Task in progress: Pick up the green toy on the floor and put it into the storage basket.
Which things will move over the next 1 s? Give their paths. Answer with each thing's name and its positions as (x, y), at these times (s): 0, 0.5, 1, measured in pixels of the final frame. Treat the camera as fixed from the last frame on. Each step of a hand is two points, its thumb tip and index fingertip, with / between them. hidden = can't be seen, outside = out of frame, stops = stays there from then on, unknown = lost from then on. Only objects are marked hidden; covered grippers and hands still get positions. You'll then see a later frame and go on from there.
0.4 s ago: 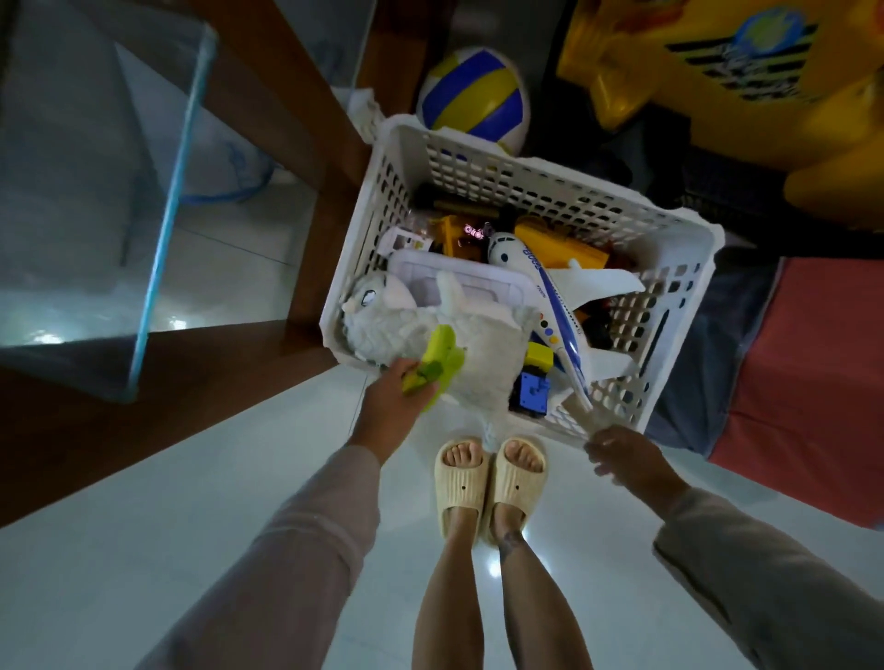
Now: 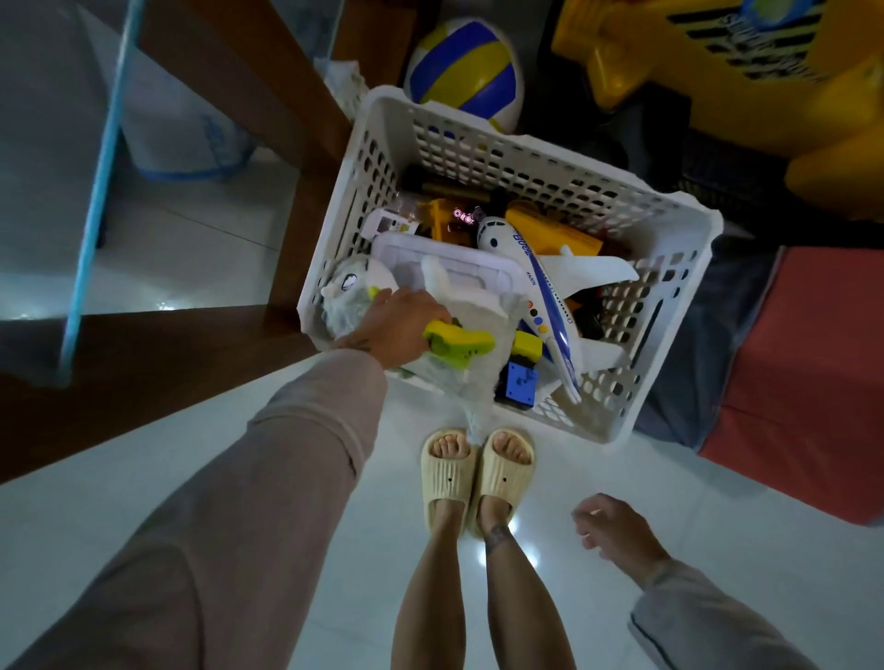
lime green plastic toy: (445, 338) (450, 297) (456, 269)
left hand: (432, 339)/(448, 319) (421, 307)/(433, 276) (423, 274)/(424, 255)
right hand: (573, 520)/(573, 523) (538, 462)/(537, 468) (562, 474)/(561, 478)

